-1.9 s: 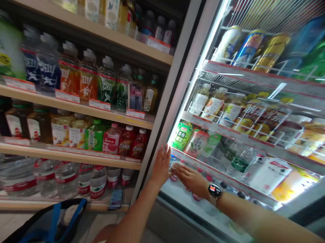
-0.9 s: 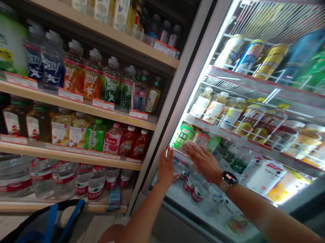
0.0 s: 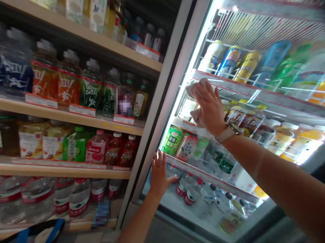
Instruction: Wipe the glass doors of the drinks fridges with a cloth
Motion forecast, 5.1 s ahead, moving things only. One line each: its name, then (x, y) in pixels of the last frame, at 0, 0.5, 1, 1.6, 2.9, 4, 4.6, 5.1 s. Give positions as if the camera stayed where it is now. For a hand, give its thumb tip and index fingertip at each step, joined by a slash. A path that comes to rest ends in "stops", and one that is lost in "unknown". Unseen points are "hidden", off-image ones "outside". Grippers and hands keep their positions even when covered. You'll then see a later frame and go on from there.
white wiping cloth: (197, 98) (172, 151) (207, 129) (250, 135) (237, 175) (297, 197) (229, 171) (299, 197)
left hand: (176, 175)/(164, 154) (176, 173)/(168, 155) (176, 176)/(170, 158) (200, 171)/(204, 155) (211, 172)/(217, 158) (209, 170)/(217, 158) stops
right hand: (197, 109)/(186, 92) (178, 160)/(167, 155) (211, 142)/(200, 131) (244, 151)/(241, 137) (234, 188)/(235, 176) (282, 203)/(299, 193) (224, 183)/(227, 172) (283, 203)/(301, 194)

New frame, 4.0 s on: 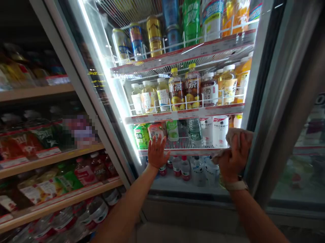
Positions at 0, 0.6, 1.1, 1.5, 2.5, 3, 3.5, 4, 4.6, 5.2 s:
white wiping cloth: (236, 140) (180, 144) (239, 139) (186, 141) (185, 143) (206, 143) (212, 141) (186, 144) (209, 140) (205, 143)
right hand: (229, 150)/(232, 137) (180, 156)/(174, 147) (232, 150)/(236, 136) (181, 154)/(176, 144) (185, 155)/(180, 145) (206, 155)/(199, 145) (206, 152)/(206, 139) (186, 156)/(181, 147) (205, 152)/(205, 139) (206, 155)/(202, 144)

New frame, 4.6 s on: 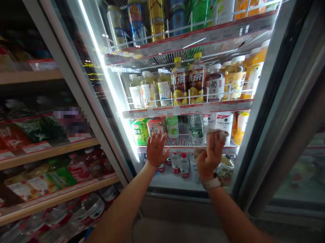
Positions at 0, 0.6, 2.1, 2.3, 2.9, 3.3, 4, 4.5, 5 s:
white wiping cloth: (214, 138) (209, 141) (251, 139) (212, 136) (209, 137) (236, 135) (175, 155) (192, 125) (156, 162)
left hand: (168, 148)/(165, 135) (166, 148)/(165, 136) (167, 147)/(165, 135) (167, 147)/(165, 136) (165, 147)/(164, 135) (166, 147)/(165, 136) (157, 149)/(164, 137) (145, 144)/(137, 132) (144, 145)/(138, 134)
right hand: (209, 150)/(209, 136) (210, 153)/(206, 142) (242, 152)/(247, 135) (206, 150)/(206, 137) (208, 149)/(208, 138) (230, 148)/(233, 132) (181, 162)/(172, 157) (191, 139)/(188, 125) (161, 169)/(152, 165)

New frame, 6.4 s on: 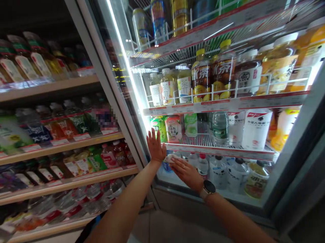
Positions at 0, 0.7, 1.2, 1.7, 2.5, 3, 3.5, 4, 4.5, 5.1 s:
white wiping cloth: (172, 161) (187, 165) (229, 148) (240, 141) (291, 151) (207, 153) (273, 146) (199, 152) (200, 135) (151, 139)
left hand: (163, 143)/(157, 132) (170, 147)/(162, 136) (202, 157)/(198, 145) (200, 156)/(197, 145) (200, 156)/(197, 144) (201, 156)/(198, 144) (200, 156)/(198, 144) (189, 160)/(184, 146) (157, 154)/(149, 146) (155, 155)/(144, 144)
right hand: (175, 168)/(168, 164) (194, 171)/(185, 168) (229, 160)/(224, 152) (232, 155)/(228, 146) (282, 164)/(286, 151) (209, 165)/(201, 158) (268, 161)/(271, 148) (201, 163)/(192, 155) (200, 148)/(195, 137) (159, 146)/(148, 143)

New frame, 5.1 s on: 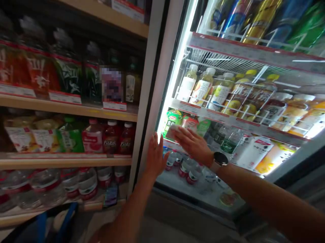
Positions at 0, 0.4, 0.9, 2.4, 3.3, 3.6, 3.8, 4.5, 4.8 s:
white wiping cloth: (174, 133) (171, 158) (175, 115) (177, 124) (176, 154) (181, 152) (200, 116) (202, 122) (189, 158)
left hand: (168, 152)/(161, 137) (170, 153)/(162, 138) (167, 150)/(162, 138) (166, 150)/(162, 138) (166, 150)/(162, 138) (167, 150)/(162, 138) (169, 150)/(162, 137) (181, 153)/(174, 141) (181, 153)/(174, 141)
right hand: (182, 143)/(171, 137) (179, 166)/(169, 162) (182, 131)/(170, 120) (184, 139)/(174, 129) (183, 164)/(173, 159) (191, 160)/(180, 156) (202, 131)/(195, 120) (208, 136)/(201, 124) (195, 170)/(184, 165)

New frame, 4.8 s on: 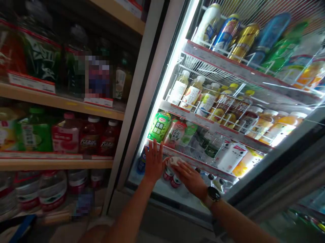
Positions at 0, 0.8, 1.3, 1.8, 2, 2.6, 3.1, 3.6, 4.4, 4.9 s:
white wiping cloth: (175, 162) (175, 145) (176, 148) (169, 146) (170, 146) (183, 139) (193, 168) (184, 151) (172, 127) (154, 140)
left hand: (168, 157)/(162, 144) (181, 167)/(180, 150) (181, 161)/(181, 147) (169, 156)/(173, 141) (170, 153)/(173, 138) (182, 144)/(189, 129) (191, 167)/(179, 151) unknown
right hand: (180, 174)/(170, 169) (178, 169)/(178, 152) (189, 182)/(184, 170) (190, 185)/(183, 190) (201, 175)/(194, 172) (196, 161)/(202, 152) (194, 175)/(198, 163) (198, 181)/(201, 167) (200, 123)/(210, 104) (194, 127)/(200, 110)

